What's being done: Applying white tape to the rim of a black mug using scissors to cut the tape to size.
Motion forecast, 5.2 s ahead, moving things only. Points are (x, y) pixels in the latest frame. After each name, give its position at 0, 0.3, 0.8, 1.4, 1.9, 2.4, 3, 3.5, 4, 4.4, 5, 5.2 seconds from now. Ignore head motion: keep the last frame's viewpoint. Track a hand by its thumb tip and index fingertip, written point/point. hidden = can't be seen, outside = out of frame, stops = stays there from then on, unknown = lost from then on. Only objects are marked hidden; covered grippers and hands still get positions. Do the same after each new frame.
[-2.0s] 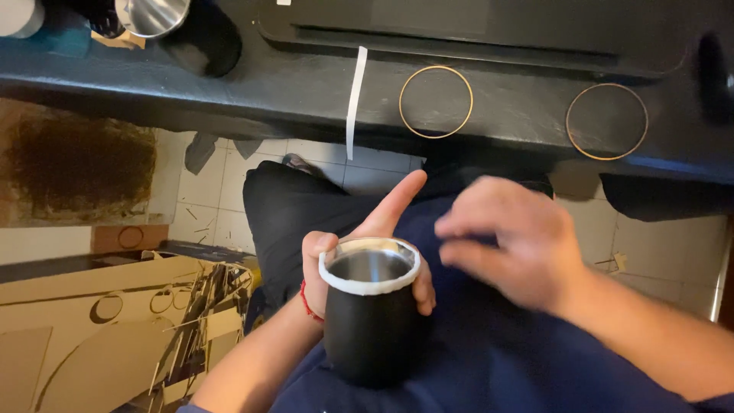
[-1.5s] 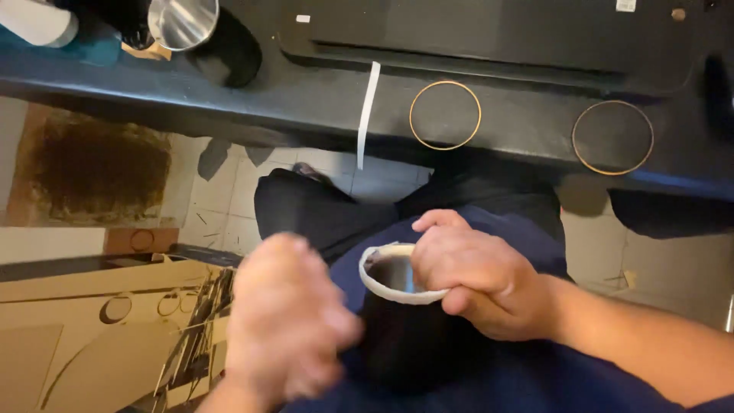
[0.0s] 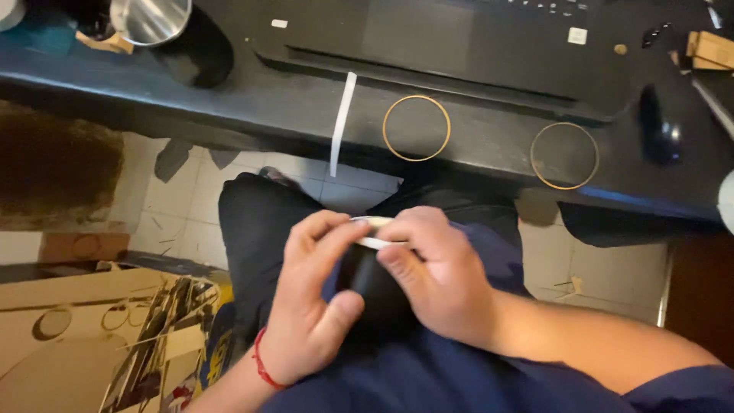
black mug with steel interior: (374, 278) (355, 276) (326, 277) (320, 287) (293, 292) (277, 299) (270, 311) (270, 312) (265, 315) (284, 314) (280, 315) (290, 317)
strip of white tape: (341, 124) (341, 124) (341, 124) (341, 124) (341, 124) (333, 137) (267, 304) (270, 303) (316, 274) (292, 284) (306, 289) (313, 291)
left hand: (347, 298)/(363, 228) (318, 250)/(348, 222) (293, 241)/(302, 238) (285, 244)/(301, 247) (260, 264)/(273, 279) (240, 261)/(265, 266) (225, 272)/(282, 277) (262, 274)/(276, 284) (260, 287)/(265, 304) (283, 290)/(278, 306) (265, 291)/(289, 301) (266, 293)/(295, 298)
right hand: (389, 253)/(380, 248) (379, 245)/(351, 225) (352, 234)/(346, 245) (322, 221)/(321, 247) (366, 178)/(360, 166) (341, 164)/(331, 172) (328, 323)/(373, 324) (332, 318)/(375, 320) (401, 237)/(421, 256) (340, 285)/(305, 247) (369, 288)/(351, 273) (383, 286)/(392, 297)

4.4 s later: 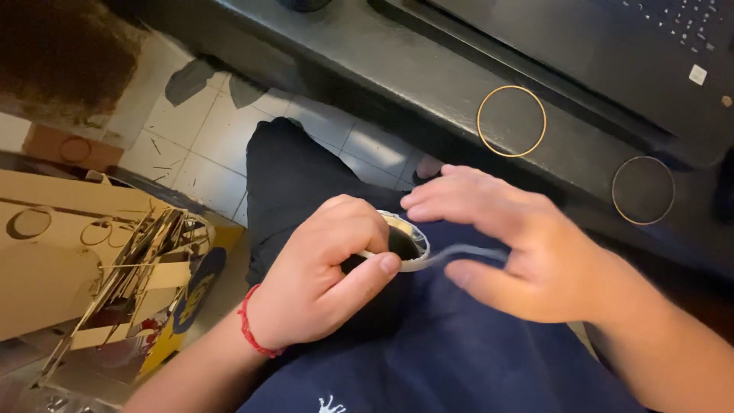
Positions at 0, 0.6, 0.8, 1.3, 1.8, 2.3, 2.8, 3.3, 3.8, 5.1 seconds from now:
black mug with steel interior: (384, 281) (381, 282) (388, 286) (386, 284) (387, 285) (389, 286) (391, 289) (389, 282) (394, 279) (404, 290)
strip of white tape: (440, 255) (418, 261) (421, 265) (433, 286) (419, 261) (420, 268) (422, 265) (420, 253) (421, 254) (454, 274)
left hand: (395, 256)/(373, 271) (381, 253)/(382, 268) (374, 254)/(388, 266) (377, 256)/(385, 263) (393, 258)/(386, 261) (385, 252)/(380, 266) (408, 254)/(383, 269) (398, 244)/(384, 259) (403, 248)/(376, 262) (378, 270)/(365, 281)
right hand: (448, 265)/(416, 215) (449, 273)/(431, 254) (463, 275)/(470, 289) (459, 291)/(483, 305) (447, 274)/(469, 290) (450, 281)/(476, 295) (447, 274)/(471, 287) (436, 266)/(450, 275) (426, 264)/(451, 273) (433, 266)/(446, 267)

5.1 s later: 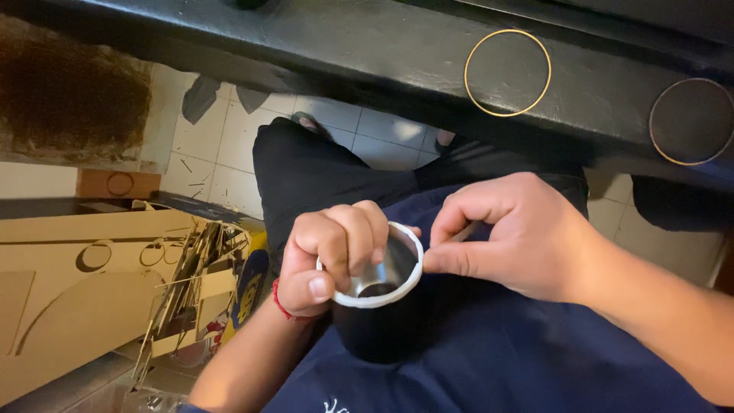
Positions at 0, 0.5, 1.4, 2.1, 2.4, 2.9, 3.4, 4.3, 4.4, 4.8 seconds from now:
black mug with steel interior: (376, 298) (386, 310) (384, 318) (400, 334) (414, 345) (426, 331) (482, 344) (532, 46) (521, 50) (508, 59)
left hand: (336, 286)/(341, 290) (329, 283)/(341, 296) (341, 286)/(362, 307) (326, 315)/(342, 297) (407, 326)/(416, 300) (391, 306)/(411, 300) (407, 324)/(436, 303) (401, 162)/(410, 163) (386, 165)/(396, 166) (385, 166)/(396, 167)
right hand: (421, 259)/(438, 257) (423, 260)/(434, 262) (424, 250)/(443, 240) (418, 286)/(410, 284) (443, 318)/(428, 310) (479, 303)/(447, 281) (529, 275)/(484, 290) (530, 97)/outside (518, 101)/outside (514, 103)/(503, 5)

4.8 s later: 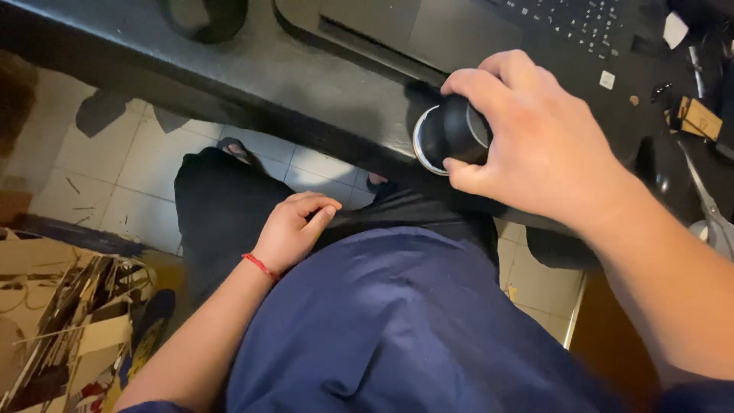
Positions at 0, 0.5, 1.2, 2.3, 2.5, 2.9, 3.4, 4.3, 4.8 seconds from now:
black mug with steel interior: (453, 134) (451, 138) (458, 246) (459, 392) (461, 394) (464, 376) (478, 386) (485, 387) (490, 369)
thin wooden ring: (442, 141) (441, 144) (452, 234) (445, 329) (445, 331) (453, 326) (457, 331) (465, 330) (468, 327)
left hand: (332, 209)/(341, 209) (331, 210)/(340, 208) (423, 303)/(451, 253) (425, 369)/(452, 359) (424, 371)/(451, 362) (420, 357)/(438, 311) (475, 407)/(477, 370) (465, 374)/(482, 363) (464, 379)/(460, 365)
right hand: (457, 170)/(451, 91) (458, 175)/(451, 95) (506, 225)/(435, 207) (499, 357)/(472, 345) (497, 357)/(469, 346) (506, 346)/(495, 348) (506, 378)/(478, 346) (519, 369)/(507, 369) (536, 382)/(513, 337)

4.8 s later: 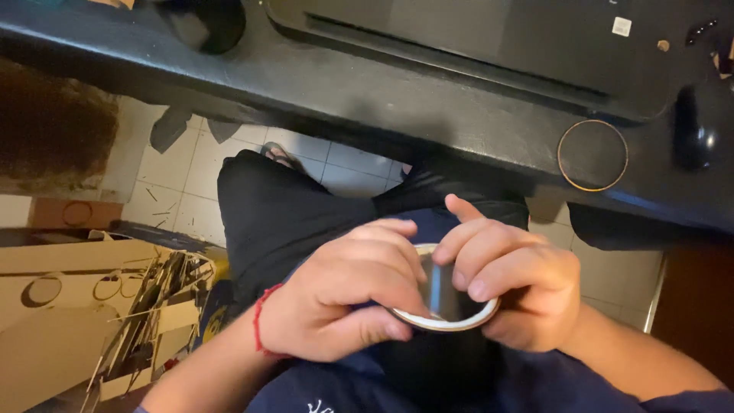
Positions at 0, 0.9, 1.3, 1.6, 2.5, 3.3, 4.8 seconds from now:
black mug with steel interior: (444, 321) (439, 330) (438, 329) (419, 255) (440, 213) (441, 239) (453, 260)
thin wooden ring: (442, 289) (438, 283) (436, 282) (391, 227) (399, 199) (432, 193) (443, 219)
left hand: (408, 326)/(416, 319) (408, 311)/(419, 301) (412, 314)/(423, 307) (370, 284)/(367, 286) (369, 298)/(384, 144) (366, 218)/(356, 209) (356, 226)/(373, 224)
right hand: (494, 336)/(474, 293) (471, 310)/(462, 306) (475, 312)/(467, 307) (513, 312)/(418, 189) (502, 192)/(436, 181) (509, 246)/(397, 237) (457, 305)/(377, 235)

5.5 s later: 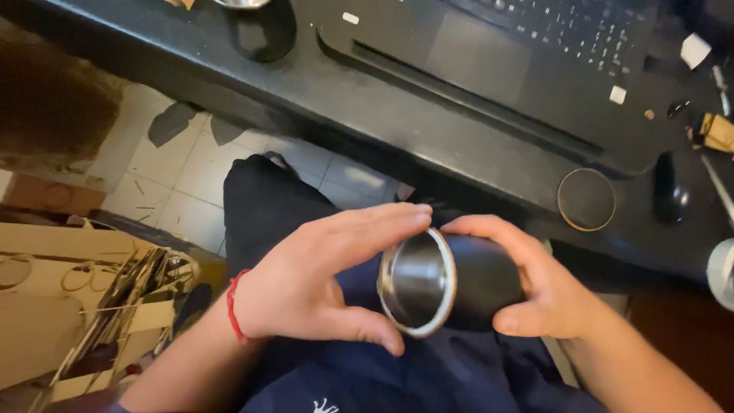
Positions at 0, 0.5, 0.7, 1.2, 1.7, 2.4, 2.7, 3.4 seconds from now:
black mug with steel interior: (451, 283) (462, 270) (456, 277) (454, 285) (458, 297) (467, 318) (457, 273) (339, 137)
thin wooden ring: (419, 282) (414, 266) (408, 274) (411, 282) (412, 297) (418, 326) (437, 272) (396, 137)
left hand: (394, 353)/(421, 222) (403, 310)/(409, 240) (400, 314)/(406, 256) (406, 307)/(406, 261) (405, 330)/(414, 253) (413, 287)/(416, 274) (368, 231)/(398, 189) (318, 175)/(339, 87)
right hand: (497, 325)/(449, 231) (464, 333)/(461, 234) (459, 335)/(457, 244) (452, 324)/(466, 282) (473, 341)/(482, 337) (524, 374)/(494, 271) (526, 324)/(492, 221) (429, 162)/(385, 142)

